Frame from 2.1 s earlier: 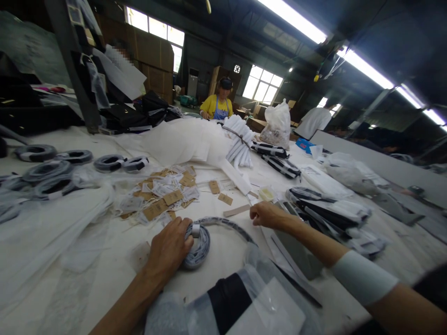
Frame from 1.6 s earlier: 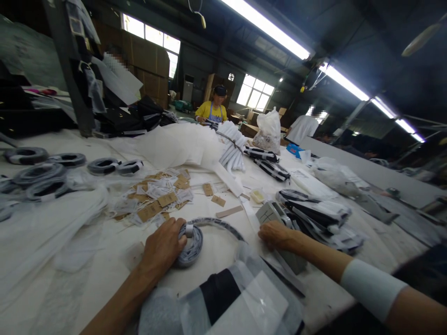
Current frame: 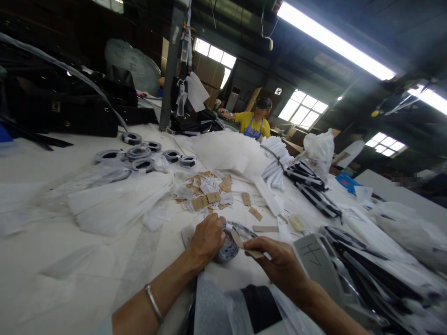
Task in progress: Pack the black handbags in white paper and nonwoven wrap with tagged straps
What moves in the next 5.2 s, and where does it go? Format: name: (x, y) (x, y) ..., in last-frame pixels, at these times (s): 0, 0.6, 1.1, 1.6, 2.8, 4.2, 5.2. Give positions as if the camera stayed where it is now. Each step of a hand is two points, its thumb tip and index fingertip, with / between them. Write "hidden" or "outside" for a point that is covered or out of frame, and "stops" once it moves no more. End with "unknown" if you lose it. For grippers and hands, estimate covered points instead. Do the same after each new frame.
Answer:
bent brown paper strip: (240, 242) (244, 243) (243, 251) (233, 244) (230, 245) hidden hidden
left hand: (220, 233)/(224, 226) (220, 229)/(225, 225) (221, 228)/(226, 224) (223, 231)/(226, 227) (224, 233)/(225, 232) (223, 230)/(228, 225) (223, 214)/(218, 230)
right hand: (249, 252)/(245, 251) (247, 247)/(246, 247) (243, 251)/(238, 251) (233, 246)/(234, 248) (224, 254)/(225, 244) (237, 238)/(231, 237) (236, 233)/(228, 226)

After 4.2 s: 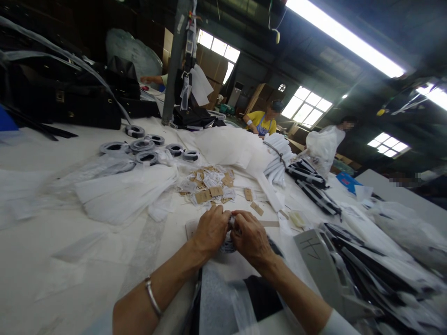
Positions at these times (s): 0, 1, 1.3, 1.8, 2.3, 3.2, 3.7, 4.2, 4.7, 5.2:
coiled black strap in translucent wrap: (229, 236) (231, 238) (235, 237) (233, 241) (231, 246) (232, 255) (236, 256) (237, 258) (233, 254) (235, 258)
bent brown paper strip: hidden hidden hidden hidden hidden (230, 226) (236, 227) (243, 227) hidden hidden
left hand: (226, 223)/(230, 218) (226, 208)/(221, 223) (233, 211)/(232, 230) (238, 219)/(231, 225) (232, 220)/(224, 229) (236, 234)/(230, 237) (239, 240)/(238, 227) (243, 243)/(245, 233) (238, 235)/(235, 233) (238, 239)/(235, 232)
right hand: (240, 230)/(233, 230) (239, 225)/(231, 218) (245, 225)/(236, 219) (240, 232)/(232, 222) (243, 235)/(235, 235) (232, 230)/(232, 230) (242, 233)/(242, 230) (243, 233)/(249, 232) (240, 229)/(239, 228) (242, 241)/(234, 236)

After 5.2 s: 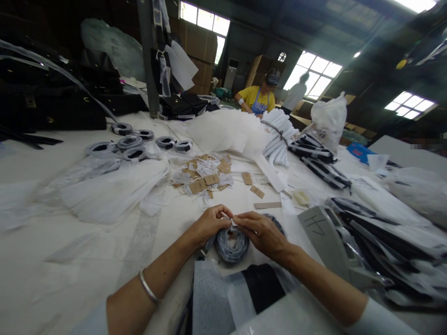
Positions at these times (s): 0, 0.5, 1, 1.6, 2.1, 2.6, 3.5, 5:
coiled black strap in translucent wrap: (232, 243) (231, 246) (231, 246) (230, 245) (230, 245) (231, 244) (231, 246) (226, 233)
bent brown paper strip: hidden hidden hidden hidden hidden (235, 215) (260, 204) (273, 200)
left hand: (234, 225)/(232, 217) (235, 227)/(233, 221) (239, 234)/(234, 222) (238, 234)/(233, 221) (239, 233)/(233, 220) (233, 232)/(235, 213) (235, 233)/(242, 224) (231, 216)/(228, 206)
right hand: (238, 227)/(230, 222) (237, 233)/(231, 225) (238, 232)/(234, 224) (237, 232)/(234, 224) (236, 232)/(234, 224) (239, 213)/(239, 219) (266, 196)/(265, 195) (231, 220)/(232, 216)

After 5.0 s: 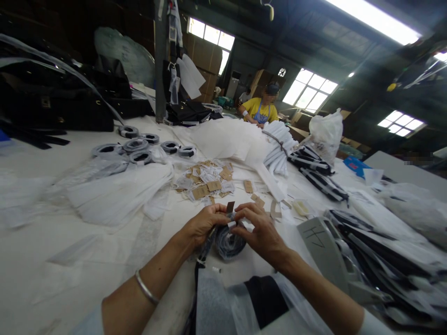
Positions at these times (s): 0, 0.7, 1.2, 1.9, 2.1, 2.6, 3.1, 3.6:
coiled black strap in translucent wrap: (229, 240) (228, 245) (229, 243) (235, 245) (237, 245) (238, 249) (233, 249) (229, 250)
left hand: (234, 223)/(231, 213) (229, 223)/(225, 218) (231, 224)/(228, 219) (233, 233)/(233, 230) (240, 241)/(236, 228) (243, 243)/(235, 233) (235, 237)/(232, 231) (228, 232)/(227, 227)
right hand: (234, 228)/(236, 223) (234, 224)/(233, 232) (229, 230)/(231, 220) (237, 241)/(242, 230) (240, 246)/(245, 232) (244, 244)/(247, 236) (237, 232)/(238, 232) (242, 241)/(229, 231)

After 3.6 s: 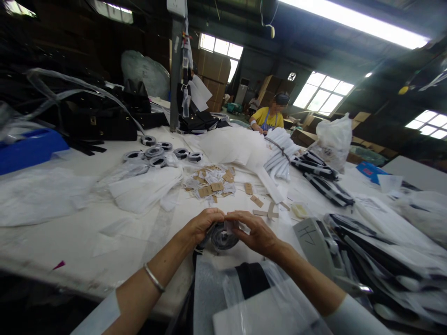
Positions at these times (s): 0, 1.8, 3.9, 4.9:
left hand: (224, 222)/(223, 219) (225, 221)/(220, 219) (218, 227)/(222, 222) (217, 232)/(219, 217)

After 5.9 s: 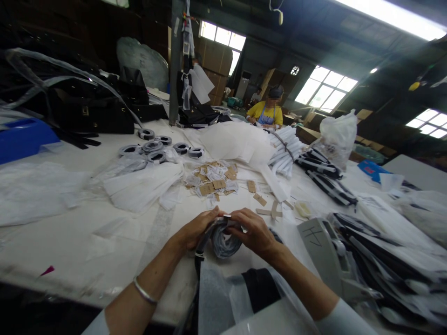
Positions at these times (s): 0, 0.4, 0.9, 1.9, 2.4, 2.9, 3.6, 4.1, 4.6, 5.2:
coiled black strap in translucent wrap: (226, 238) (228, 238) (232, 244) (229, 248) (229, 248) (226, 245) (229, 249) (228, 247) stops
left hand: (224, 210)/(229, 219) (234, 223)/(237, 222) (239, 222)/(243, 222) (231, 237)/(238, 216) (230, 235)/(238, 218) (229, 231)/(238, 218) (232, 221)/(238, 223) (235, 223)/(234, 218) (240, 230)/(236, 223) (238, 233)/(233, 226)
right hand: (229, 228)/(227, 223) (235, 227)/(232, 224) (244, 234)/(237, 239) (243, 235)/(236, 240) (239, 237)/(231, 227) (235, 236)/(227, 219) (236, 237)/(227, 230) (239, 240)/(227, 234) (243, 236)/(233, 239) (237, 231)/(237, 234)

